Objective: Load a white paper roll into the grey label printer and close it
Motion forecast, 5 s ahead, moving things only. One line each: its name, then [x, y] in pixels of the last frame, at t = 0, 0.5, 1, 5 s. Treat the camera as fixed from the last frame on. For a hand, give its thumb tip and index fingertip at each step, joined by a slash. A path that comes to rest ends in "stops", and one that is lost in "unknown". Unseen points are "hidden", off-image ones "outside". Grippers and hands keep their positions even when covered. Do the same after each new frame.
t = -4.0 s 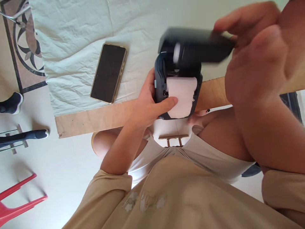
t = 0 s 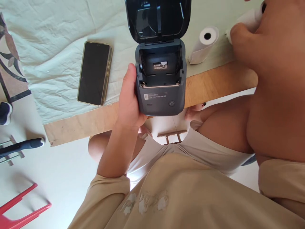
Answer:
white paper roll with wide black core: hidden hidden [178, 60] [252, 8]
left hand: [130, 48]/[161, 66] [129, 49]/[160, 65] [133, 53]/[156, 67] [129, 61]/[153, 66]

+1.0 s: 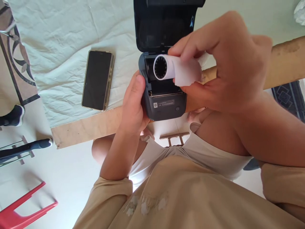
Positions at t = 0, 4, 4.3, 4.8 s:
white paper roll with wide black core: [175, 68] [252, 13] [243, 18] [243, 18]
left hand: [131, 63]/[155, 75] [129, 69]/[152, 72] stops
right hand: [180, 79]/[171, 68] [225, 36]/[234, 6] [226, 37]/outside [188, 63]/[187, 30]

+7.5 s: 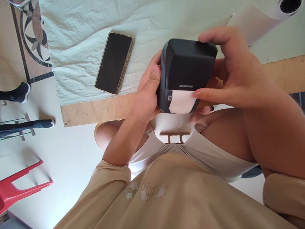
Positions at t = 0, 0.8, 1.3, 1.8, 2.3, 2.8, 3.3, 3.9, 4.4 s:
grey label printer with hinged lid: [185, 76] [191, 73] [181, 71] [182, 71] [183, 71] [183, 70] [183, 71] [181, 70] [185, 73]
white paper roll with narrow core: [182, 101] [194, 76] [209, 62] [225, 48] [228, 46] stops
white paper roll with wide black core: [267, 19] [267, 19] [267, 19] [267, 19] [269, 15] outside [250, 29] [184, 67] [185, 91]
left hand: [156, 60]/[172, 51] [176, 76]/[185, 51] [159, 56]/[172, 57] [166, 58]/[174, 57] [162, 55]/[175, 53] [167, 56]/[174, 57] [168, 50]/[174, 54] [162, 46]/[170, 56] [193, 72]/[178, 58]

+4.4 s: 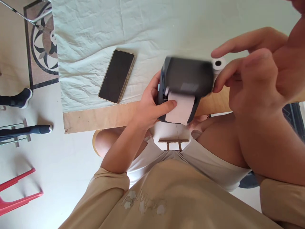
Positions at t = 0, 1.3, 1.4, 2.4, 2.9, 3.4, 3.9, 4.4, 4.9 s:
grey label printer with hinged lid: [180, 89] [176, 86] [177, 87] [181, 86] [184, 87] [176, 83] [176, 82] [176, 84] [176, 86]
white paper roll with narrow core: [217, 66] [217, 66] [217, 66] [217, 66] [217, 66] [217, 66] [217, 66] [223, 56] [208, 66]
white paper roll with wide black core: [181, 104] [174, 106] [174, 108] [185, 83] [191, 90] [278, 36] [282, 42] stops
left hand: [186, 90]/[174, 75] [150, 66]/[170, 75] [147, 68]/[168, 78] [165, 75]/[176, 77] [171, 84]/[177, 80] [161, 76]/[170, 80] [153, 71]/[169, 81] [160, 80]/[167, 82] [163, 78]/[170, 77]
right hand: [246, 53]/outside [180, 103]/[182, 62] [179, 106]/[182, 61] [192, 91]/[189, 69] [190, 95]/[187, 72] [241, 59]/[259, 39] [209, 71]/[219, 45] [211, 65]/[224, 35] unknown

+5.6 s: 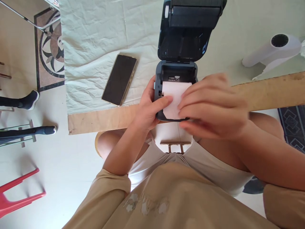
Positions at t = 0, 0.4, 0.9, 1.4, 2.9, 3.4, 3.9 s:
grey label printer with hinged lid: [176, 86] [180, 89] [179, 91] [181, 92] [184, 90] [185, 89] [179, 88]
white paper roll with narrow core: [177, 93] [178, 105] [178, 110] [179, 112] [186, 91] [191, 90] [273, 46]
left hand: [173, 91]/[167, 81] [175, 93]/[168, 81] [181, 86]/[171, 80] [151, 70]/[173, 77] [178, 76]/[182, 80] [171, 73]/[178, 86] [171, 72]/[175, 82]
right hand: [181, 115]/[184, 114] [208, 75]/[199, 53] [179, 101]/[179, 65] [186, 109]/[183, 65] [186, 97]/[182, 81] [192, 96]/[190, 89] [263, 36]/[223, 51]

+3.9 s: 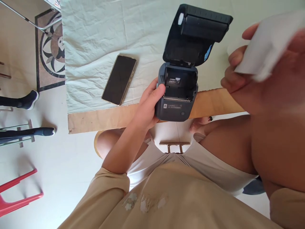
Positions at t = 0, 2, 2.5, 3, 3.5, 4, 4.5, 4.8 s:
white paper roll with narrow core: [264, 48] [218, 61] stops
white paper roll with wide black core: hidden hidden [254, 51] [205, 70] [176, 89] [177, 92] [173, 111] [174, 111]
left hand: [168, 72]/[172, 82] [159, 76]/[169, 82] [163, 78]/[170, 83] [164, 80]/[172, 83] [160, 80]/[170, 78] [175, 96]/[169, 78] [161, 97]/[164, 81] [166, 92]/[168, 81]

